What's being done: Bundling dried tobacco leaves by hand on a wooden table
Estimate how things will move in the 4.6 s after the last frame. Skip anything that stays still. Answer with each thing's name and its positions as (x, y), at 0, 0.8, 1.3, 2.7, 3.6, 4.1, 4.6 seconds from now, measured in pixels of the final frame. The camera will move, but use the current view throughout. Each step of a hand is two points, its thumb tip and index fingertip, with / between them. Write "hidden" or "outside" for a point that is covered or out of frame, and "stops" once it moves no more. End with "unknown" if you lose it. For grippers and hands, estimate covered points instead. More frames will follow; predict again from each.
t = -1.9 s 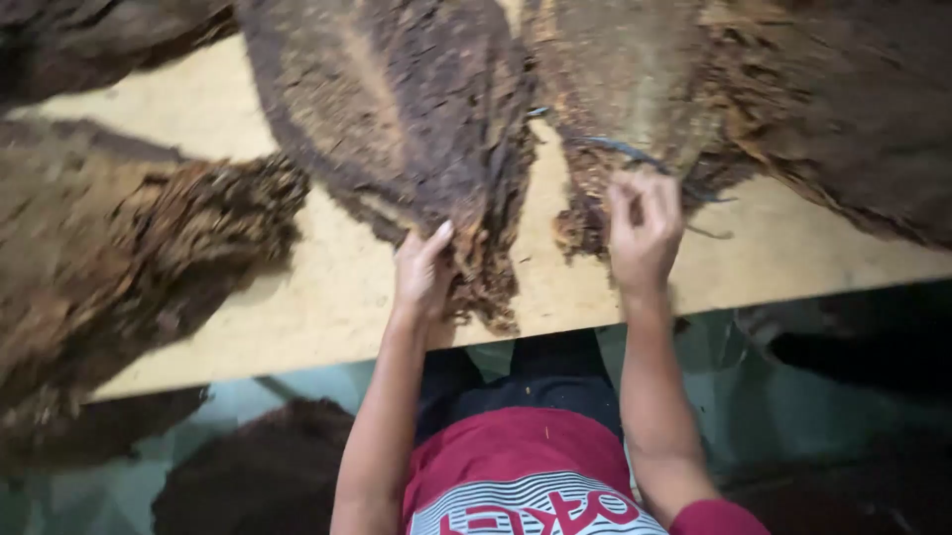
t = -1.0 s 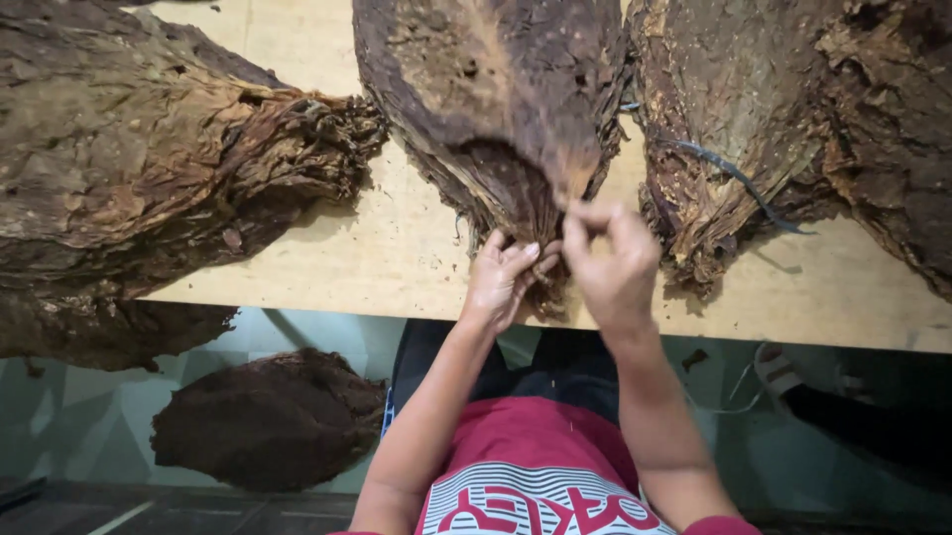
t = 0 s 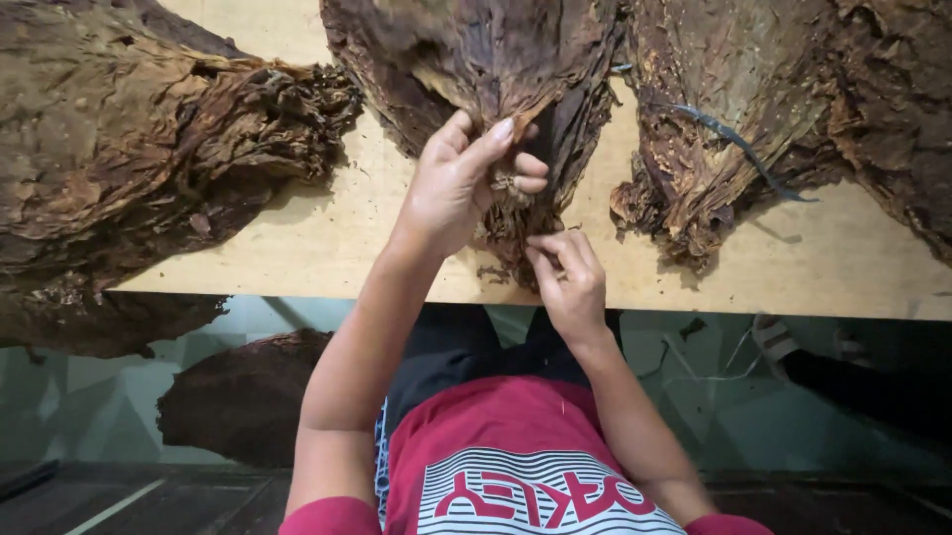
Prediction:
bunch of dried brown tobacco leaves: (476, 37) (448, 22) (472, 8) outside outside outside outside
left hand: (509, 128)/(512, 132) (483, 88)/(484, 84) (525, 132)/(517, 114) (518, 163)/(510, 141) (481, 127)/(475, 96) (502, 177)/(495, 168) (461, 161)/(461, 142)
right hand: (531, 250)/(531, 242) (490, 179)/(512, 175) (514, 185)/(539, 157) (533, 219)/(536, 204) (494, 198)/(516, 183) (505, 183)/(530, 178) (545, 97)/(535, 91)

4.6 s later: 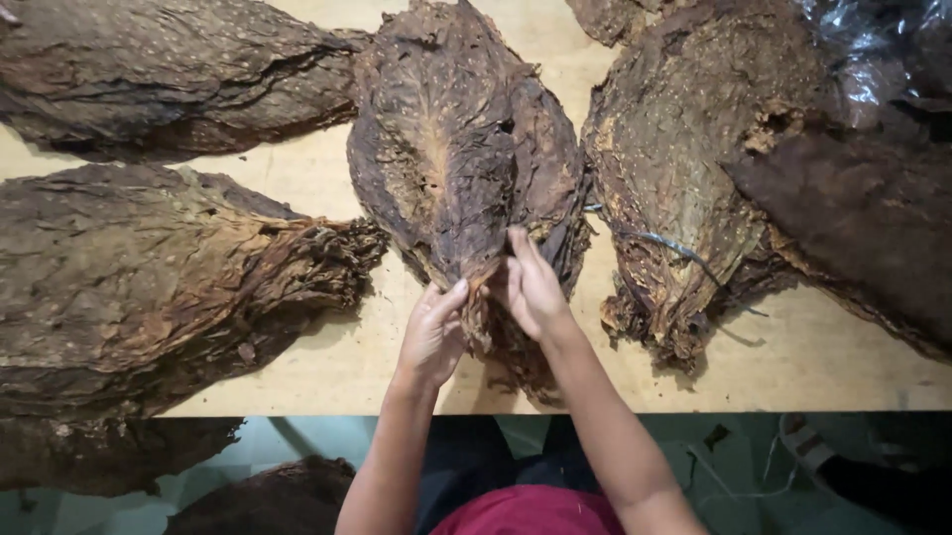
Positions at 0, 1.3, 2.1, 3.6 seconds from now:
bunch of dried brown tobacco leaves: (443, 149) (456, 120) (483, 159) (470, 139)
left hand: (464, 287)/(464, 272) (528, 230)/(472, 181) (440, 137)/(422, 110) (467, 265)/(417, 250)
right hand: (529, 234)/(522, 228) (564, 233)/(513, 226) (525, 265)/(532, 248) (525, 317)/(549, 266)

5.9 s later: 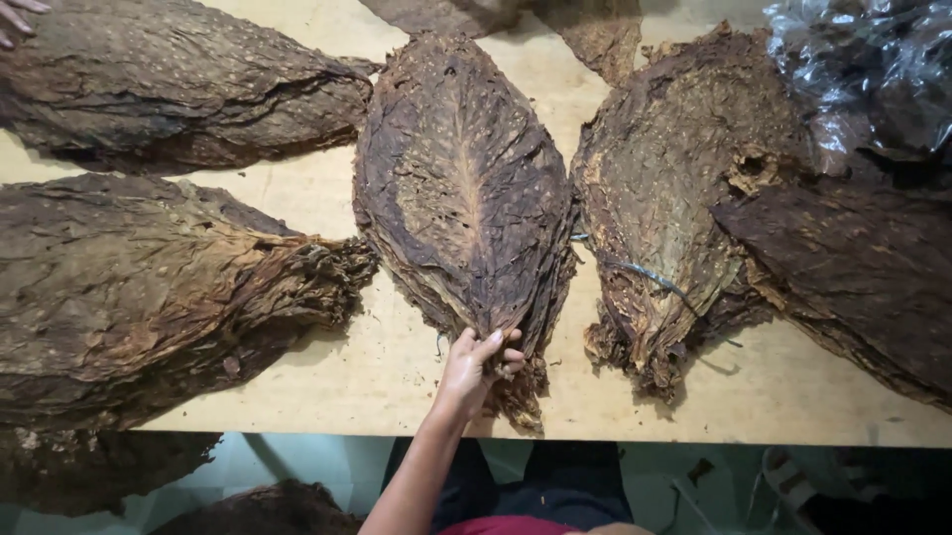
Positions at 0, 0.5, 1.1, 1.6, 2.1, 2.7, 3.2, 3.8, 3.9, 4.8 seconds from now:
bunch of dried brown tobacco leaves: (464, 181) (464, 182) (460, 177) (447, 190) (440, 202) (452, 207) (458, 212) (457, 223) (456, 226) (457, 212)
left hand: (500, 332)/(496, 328) (502, 332)/(499, 328) (508, 299)/(515, 291) (485, 270)/(512, 269) (483, 236)/(461, 235) (482, 258)/(480, 229) (498, 310)/(491, 297) (471, 315)/(477, 304) (474, 316)/(478, 311) (497, 331)/(499, 326)

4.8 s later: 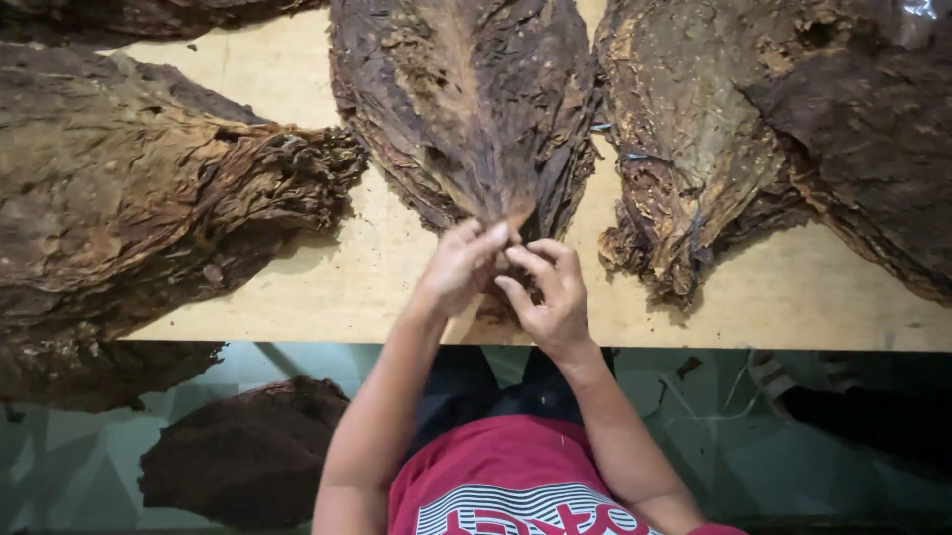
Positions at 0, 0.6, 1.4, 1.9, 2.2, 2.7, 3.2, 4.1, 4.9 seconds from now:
bunch of dried brown tobacco leaves: (464, 82) (458, 78) (450, 59) (446, 42) (452, 37) (459, 27) (461, 73) (456, 93) (455, 87)
left hand: (511, 229)/(511, 225) (492, 214)/(492, 212) (491, 205)/(494, 196) (491, 204)/(492, 192) (481, 199)/(482, 185) (501, 170)/(503, 157) (483, 206)/(490, 194) (487, 215)/(490, 194) (499, 231)/(480, 228)
right hand: (500, 274)/(511, 249) (527, 238)/(522, 229) (485, 256)/(513, 234) (489, 235)/(511, 223) (486, 228)/(496, 220) (487, 227)/(492, 227) (515, 252)/(518, 218) (497, 222)/(491, 209) (536, 193)/(536, 168)

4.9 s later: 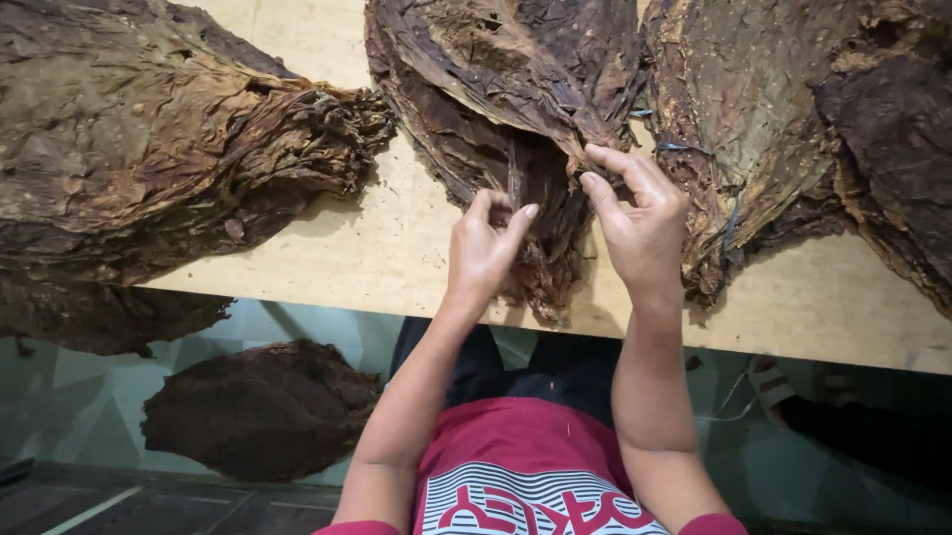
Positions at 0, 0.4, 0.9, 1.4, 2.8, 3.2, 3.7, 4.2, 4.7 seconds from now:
bunch of dried brown tobacco leaves: (513, 52) (509, 64) (505, 52) (498, 36) (512, 88) (525, 73) (517, 79) (509, 94) (511, 113)
left hand: (533, 211)/(513, 206) (530, 194)/(542, 197) (551, 111)/(560, 140) (512, 70)/(516, 88) (550, 171)/(546, 198) (544, 111)/(550, 94) (528, 140)/(540, 123) (541, 183)/(536, 198) (553, 237)/(537, 243)
right hand: (585, 174)/(588, 147) (557, 212)/(581, 188) (558, 222)/(561, 218) (525, 256)/(554, 234) (560, 224)/(564, 207) (528, 274)/(553, 269) (563, 253)/(570, 242) (550, 240)/(555, 234) (563, 233)/(562, 226)

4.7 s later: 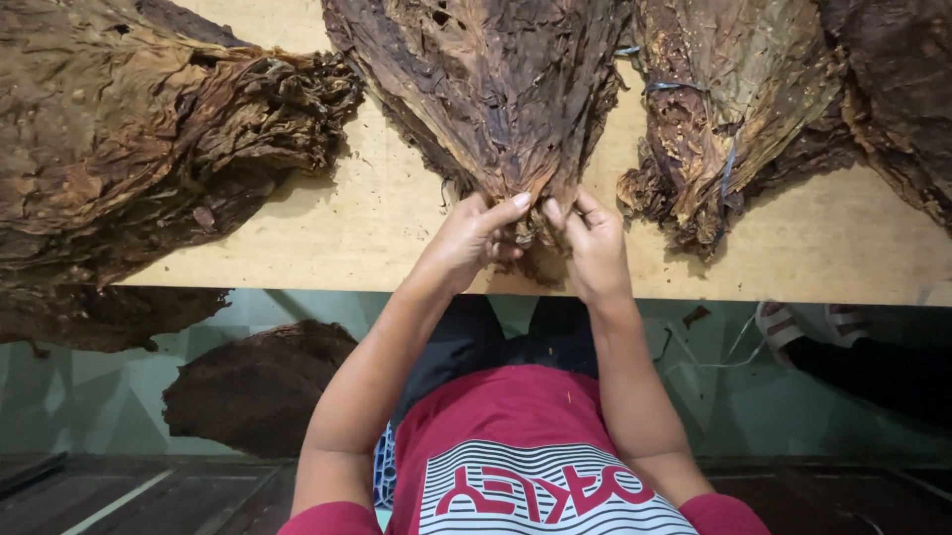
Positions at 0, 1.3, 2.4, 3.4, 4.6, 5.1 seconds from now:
bunch of dried brown tobacco leaves: (479, 67) (476, 33) (475, 22) (481, 31) outside (467, 45)
left hand: (535, 201)/(520, 209) (495, 95)/(522, 81) (496, 13)/outside (532, 162)/(537, 183) (444, 45)/(473, 59) (434, 169)/(485, 169)
right hand: (548, 196)/(546, 188) (565, 211)/(563, 183) (507, 187)/(533, 180) (563, 209)/(557, 204) (639, 176)/(638, 175) (536, 173)/(518, 152)

